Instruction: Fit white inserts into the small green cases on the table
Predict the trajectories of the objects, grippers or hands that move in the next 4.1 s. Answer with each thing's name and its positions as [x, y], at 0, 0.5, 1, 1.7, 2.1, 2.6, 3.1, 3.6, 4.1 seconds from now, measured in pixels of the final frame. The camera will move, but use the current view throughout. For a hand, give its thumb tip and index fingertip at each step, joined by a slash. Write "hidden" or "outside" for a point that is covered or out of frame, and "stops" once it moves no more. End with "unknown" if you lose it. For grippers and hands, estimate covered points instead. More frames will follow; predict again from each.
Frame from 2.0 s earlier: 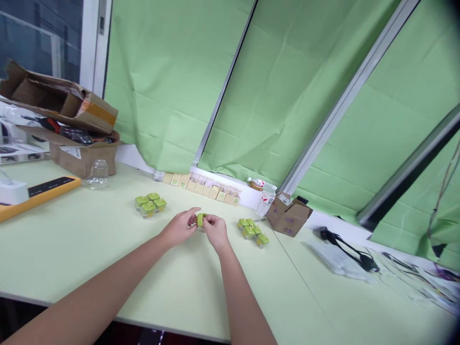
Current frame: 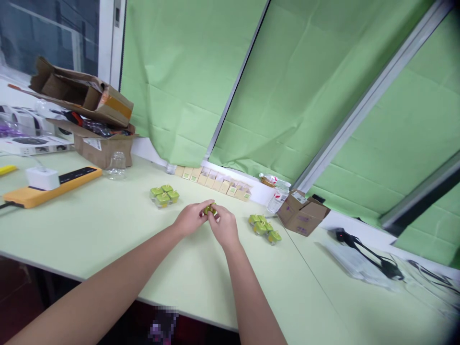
left hand: [207, 215]/[214, 203] [211, 217]/[217, 204] [214, 221]/[220, 208] [213, 222]/[219, 206] [213, 215]/[210, 208] [213, 217]/[209, 211] [212, 217]/[208, 210] [208, 213]/[205, 206] [207, 214]/[206, 207]
right hand: [211, 213]/[208, 208] [214, 210]/[214, 208] [214, 213]/[214, 213] [210, 215]/[211, 216] [218, 207]/[221, 216] unknown

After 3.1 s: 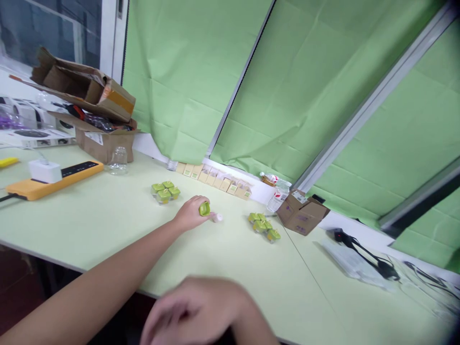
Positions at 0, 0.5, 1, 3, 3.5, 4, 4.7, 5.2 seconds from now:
white insert: [218, 218] [218, 216] [221, 210] hidden hidden hidden [213, 209] [209, 214]

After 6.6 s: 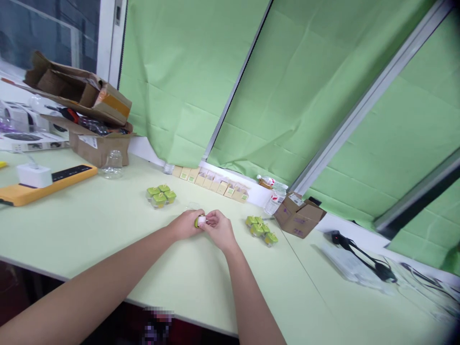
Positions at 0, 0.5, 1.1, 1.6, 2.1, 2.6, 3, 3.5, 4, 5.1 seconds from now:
small green case: [198, 222] [201, 222] [200, 219] [200, 218] [211, 218] [221, 215] [207, 219] [207, 221] [205, 221] [242, 234]
white insert: [202, 220] [205, 221] [204, 219] [204, 217] [207, 217] [216, 215] hidden hidden hidden hidden
clear plastic case cover: hidden hidden hidden hidden hidden [195, 213] [200, 221] [200, 222] [199, 222] [241, 239]
left hand: [204, 227]/[203, 222] [213, 230]/[211, 221] [211, 225]/[213, 214] [212, 226]/[212, 211] [215, 226]/[215, 207] [196, 219]/[198, 203] [205, 234]/[211, 216] [205, 234]/[211, 218] [206, 234]/[210, 220] [198, 212]/[202, 207]
right hand: [201, 224]/[207, 218] [211, 218]/[213, 213] [209, 217]/[206, 218] [211, 215]/[208, 218] [211, 215]/[207, 215] [226, 209]/[223, 213] [214, 214]/[209, 215] [214, 217]/[209, 218] [212, 216]/[207, 218] [248, 229]/[246, 231]

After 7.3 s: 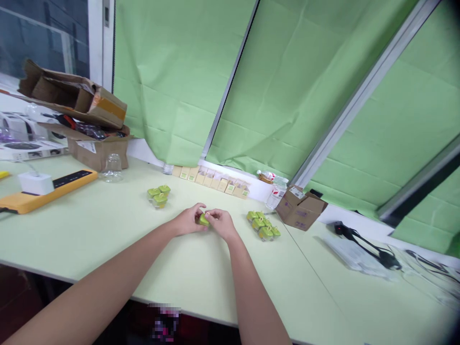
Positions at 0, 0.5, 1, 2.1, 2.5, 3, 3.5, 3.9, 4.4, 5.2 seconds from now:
small green case: [204, 219] [214, 210] [212, 209] [205, 218] [202, 208] [201, 207] [206, 215] [209, 216] [203, 213] [200, 208]
clear plastic case cover: [199, 216] [195, 207] hidden [191, 206] hidden hidden hidden hidden hidden hidden
left hand: [207, 229]/[208, 209] [197, 213]/[200, 200] [203, 217]/[212, 207] [204, 223]/[220, 211] [204, 215]/[210, 203] [204, 205]/[207, 203] [207, 207]/[212, 208] [209, 206]/[213, 210] [204, 201]/[209, 208] [202, 200]/[207, 203]
right hand: [205, 215]/[206, 216] [217, 205]/[217, 208] [208, 212]/[208, 208] [211, 216]/[207, 220] [215, 214]/[213, 214] [213, 209]/[215, 211] [206, 213]/[202, 214] [207, 213]/[202, 217] [207, 212]/[204, 213] [217, 202]/[216, 201]

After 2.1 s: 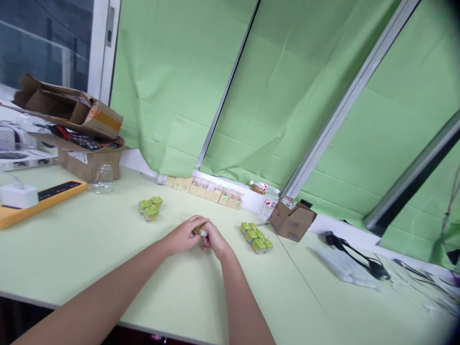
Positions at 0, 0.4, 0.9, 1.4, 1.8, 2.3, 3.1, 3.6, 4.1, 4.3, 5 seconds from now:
small green case: [198, 230] [195, 220] [194, 218] [199, 227] [202, 228] [197, 225] [194, 220] [191, 220] [195, 221] [201, 218] [198, 216]
left hand: [196, 235]/[212, 223] [197, 227]/[203, 214] [197, 217]/[200, 214] [200, 218]/[205, 219] [201, 217]/[206, 221] [197, 213]/[202, 220] [195, 211]/[200, 214] [194, 213]/[200, 207] [197, 213]/[204, 215] [201, 220]/[206, 218] [198, 213]/[198, 218]
right hand: [204, 228]/[200, 232] [208, 226]/[206, 226] [206, 221]/[208, 222] [199, 225]/[194, 226] [200, 225]/[195, 229] [200, 224]/[196, 225] [210, 214]/[209, 212] [197, 221]/[194, 218] [200, 222]/[196, 223] [204, 220]/[201, 220] [201, 219]/[197, 215]

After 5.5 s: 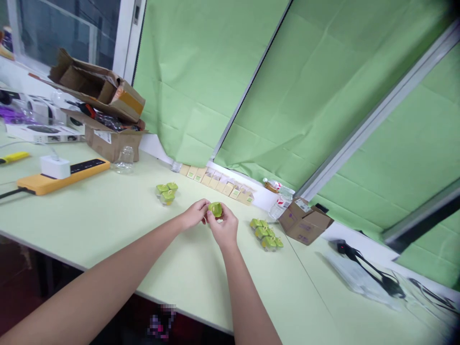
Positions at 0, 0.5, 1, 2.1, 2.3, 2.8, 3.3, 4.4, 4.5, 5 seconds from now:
small green case: [216, 210] [218, 209] [218, 206] [212, 203] [212, 201] [212, 211] stops
white insert: [216, 224] [216, 224] [216, 224] [216, 224] [216, 224] [213, 224] [220, 216] stops
right hand: [212, 212]/[212, 209] [213, 210]/[216, 204] [213, 209]/[218, 201] outside [189, 284]/[184, 288] [209, 226]/[209, 224] [223, 210]/[221, 210] [215, 216]/[217, 211] stops

